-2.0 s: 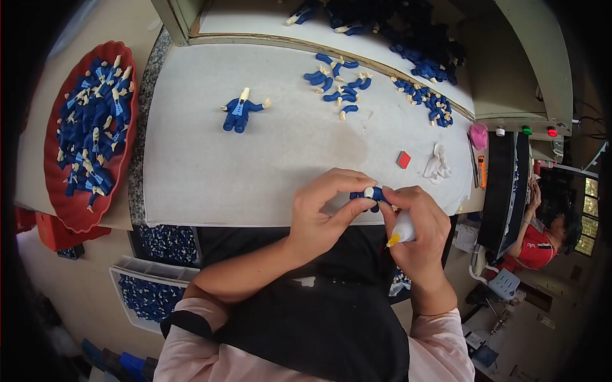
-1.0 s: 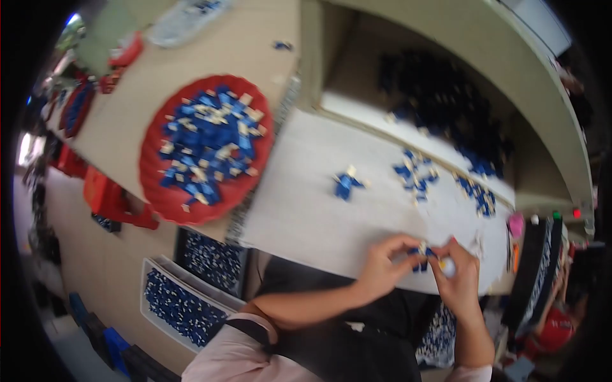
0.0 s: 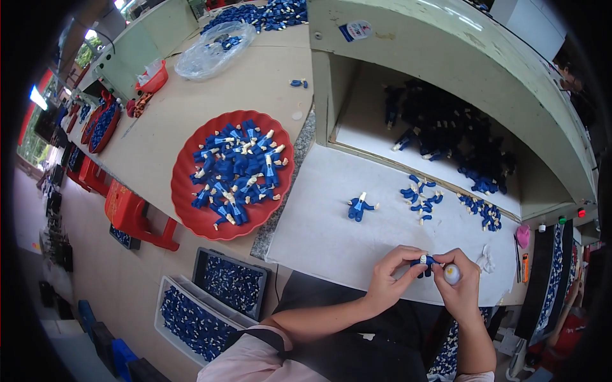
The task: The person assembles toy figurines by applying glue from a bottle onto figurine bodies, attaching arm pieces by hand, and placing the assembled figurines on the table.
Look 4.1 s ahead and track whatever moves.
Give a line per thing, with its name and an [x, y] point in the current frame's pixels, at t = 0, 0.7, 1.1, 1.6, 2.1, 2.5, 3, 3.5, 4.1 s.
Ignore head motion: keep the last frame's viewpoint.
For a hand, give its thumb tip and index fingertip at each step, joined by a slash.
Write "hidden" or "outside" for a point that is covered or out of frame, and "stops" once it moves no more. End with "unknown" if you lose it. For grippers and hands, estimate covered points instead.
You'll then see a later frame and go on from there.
glue bottle with yellow nozzle: [451, 274] [443, 279] [445, 280] [452, 306] [458, 298] [465, 293] [471, 297] [467, 285] [459, 301]
blue toy figurine: [359, 207] [359, 207] [359, 207] [359, 207] [348, 197] [328, 171] stops
blue toy figurine: [425, 265] [417, 268] [418, 266] [414, 263] [381, 233] [359, 209] stops
blue toy figurine: hidden hidden hidden hidden hidden [441, 155] [454, 162] [421, 249] [426, 265]
left hand: [420, 268]/[423, 255] [415, 271]/[416, 258] [416, 269]/[418, 257] [402, 250]/[415, 244] [387, 227]/[386, 215] [436, 157]/[440, 145] [449, 156]/[446, 147] [414, 243]/[424, 235] [421, 265]/[428, 254]
right hand: [436, 267]/[439, 261] [426, 280]/[430, 266] [425, 277]/[432, 263] [428, 291]/[451, 282] [442, 282]/[453, 278] [450, 280]/[463, 274] [456, 291]/[475, 274] [455, 295]/[470, 276] [434, 308]/[466, 293]

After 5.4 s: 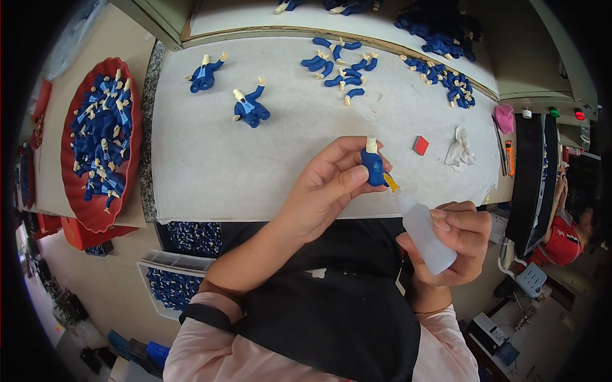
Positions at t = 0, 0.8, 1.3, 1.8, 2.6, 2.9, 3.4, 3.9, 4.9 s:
glue bottle with yellow nozzle: [424, 234] [429, 231] [432, 228] [452, 160] [460, 107] [478, 140] [438, 211] [432, 214] [425, 227]
blue toy figurine: [373, 165] [379, 173] [380, 173] [376, 171] [370, 168] [372, 168] [380, 168] [383, 169] [384, 175]
small blue arm piece: hidden hidden hidden hidden hidden [450, 116] [396, 170] [392, 171] [394, 177]
left hand: [364, 171]/[374, 142] [366, 171]/[382, 152] [367, 172]/[382, 151] unknown

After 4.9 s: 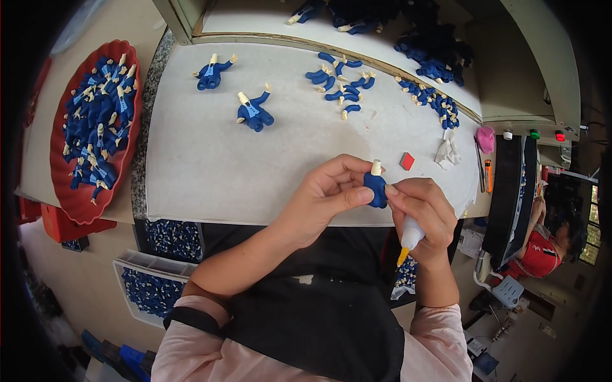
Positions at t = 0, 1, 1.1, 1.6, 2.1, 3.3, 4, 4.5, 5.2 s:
glue bottle with yellow nozzle: [411, 235] [413, 233] [413, 232] [414, 228] [415, 225] [388, 242] [415, 220] [436, 226] [416, 229]
blue toy figurine: [375, 186] [376, 188] [376, 187] [377, 186] [378, 185] [368, 188] [359, 187] stops
small blue arm piece: [383, 188] [386, 188] [386, 188] [387, 186] [387, 185] [363, 191] hidden hidden hidden
left hand: [367, 191]/[374, 170] [369, 194]/[377, 174] [369, 194]/[377, 174] [370, 192]/[382, 172] [370, 191]/[380, 169] [355, 182]/[375, 167] [354, 175]/[367, 156] [349, 178]/[366, 161] [351, 176]/[367, 162]
right hand: [392, 204]/[391, 189] [394, 203]/[392, 191] [394, 203]/[392, 191] [393, 198]/[393, 188] [393, 197]/[393, 186] [370, 212]/[382, 201] [396, 227]/[417, 197] [409, 238]/[450, 219] [383, 237]/[428, 218]

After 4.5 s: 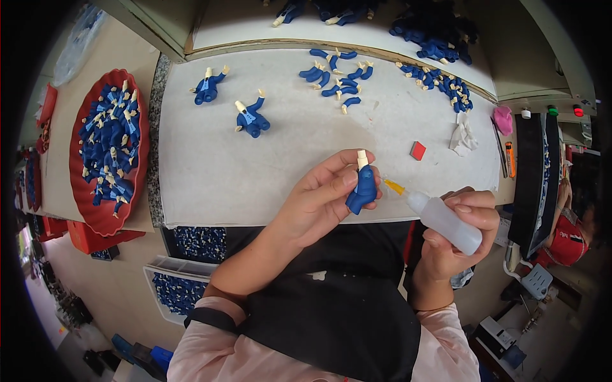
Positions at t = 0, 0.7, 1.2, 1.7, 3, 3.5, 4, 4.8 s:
glue bottle with yellow nozzle: [445, 222] [424, 225] [423, 227] [418, 231] [432, 226] [399, 115] [434, 149] [424, 213]
blue toy figurine: [363, 185] [363, 187] [365, 186] [368, 184] [372, 184] [337, 179] [346, 177] [371, 183]
curved blue arm piece: [351, 101] [351, 101] [351, 101] [351, 101] [351, 101] [351, 101] [390, 140] [385, 183]
left hand: [352, 175]/[370, 155] [354, 173]/[371, 156] [353, 177]/[371, 156] [357, 176]/[371, 152] [365, 177]/[373, 155] [325, 173]/[337, 148] [335, 171]/[346, 146] [364, 182]/[369, 157]
right hand: [416, 235]/[461, 212] [389, 234]/[435, 213] [389, 238]/[435, 217] [386, 238]/[429, 224] [401, 240]/[442, 218] [379, 120]/[390, 99] [388, 149]/[392, 131] [384, 191]/[396, 178]

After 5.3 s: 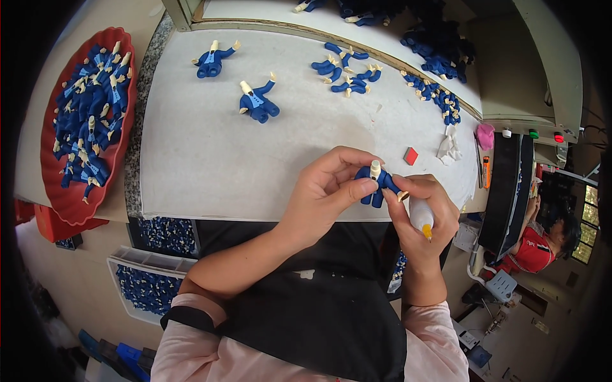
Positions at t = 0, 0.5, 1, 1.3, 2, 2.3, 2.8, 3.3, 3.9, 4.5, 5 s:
glue bottle with yellow nozzle: [421, 215] [421, 209] [420, 185] [418, 189] [412, 202] [413, 202] [414, 202] [401, 221] [421, 215] [401, 190] [420, 196]
blue toy figurine: [374, 183] [379, 178] [376, 173] [389, 171] [369, 179] [368, 178] [370, 180] [366, 178] [370, 183] [364, 173] [243, 85]
curved blue arm piece: [390, 184] [394, 178] [391, 177] [389, 177] [383, 175] [383, 174] [384, 176] [368, 164] [372, 169] [377, 168] [264, 83]
left hand: [371, 185]/[373, 162] [376, 182]/[379, 161] [382, 169]/[381, 151] [395, 170]/[395, 154] [369, 180]/[370, 159] [369, 179]/[371, 158] [371, 180]/[373, 160] [354, 172]/[362, 146] [350, 174]/[356, 152] [356, 172]/[359, 148] [243, 73]/[250, 55]
right hand: [387, 192]/[399, 181] [390, 188]/[399, 177] [393, 172]/[401, 169] [410, 171]/[416, 167] [384, 185]/[394, 175] [386, 183]/[392, 173] [386, 182]/[394, 175] [359, 202]/[394, 172] [379, 207]/[405, 172] [369, 182]/[378, 165] [393, 187]/[410, 162]

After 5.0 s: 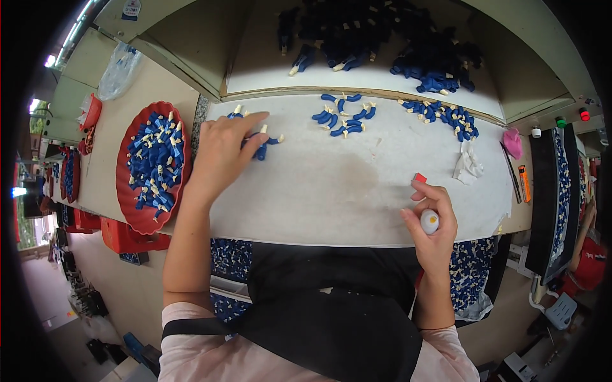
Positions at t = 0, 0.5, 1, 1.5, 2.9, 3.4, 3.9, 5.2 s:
glue bottle with yellow nozzle: [429, 221] [443, 220] [421, 221] [445, 227] [399, 251] [396, 252] [399, 251] [399, 245]
blue toy figurine: [303, 60] [300, 58] [352, 181] [363, 193] [361, 198] [361, 196] [364, 201] [364, 202]
left hand: [261, 134]/[265, 119] [300, 65]/[289, 57] [353, 178]/[360, 156] [355, 192]/[373, 172] [351, 203]/[364, 180] [350, 198]/[368, 175] [352, 199]/[371, 179] [352, 200]/[370, 181]
right hand: [403, 214]/[415, 189] [423, 228]/[438, 201] [415, 233]/[428, 185] [435, 238]/[456, 218] [371, 258]/[409, 245] [370, 261]/[406, 244] [369, 262]/[410, 244] [370, 254]/[409, 236]

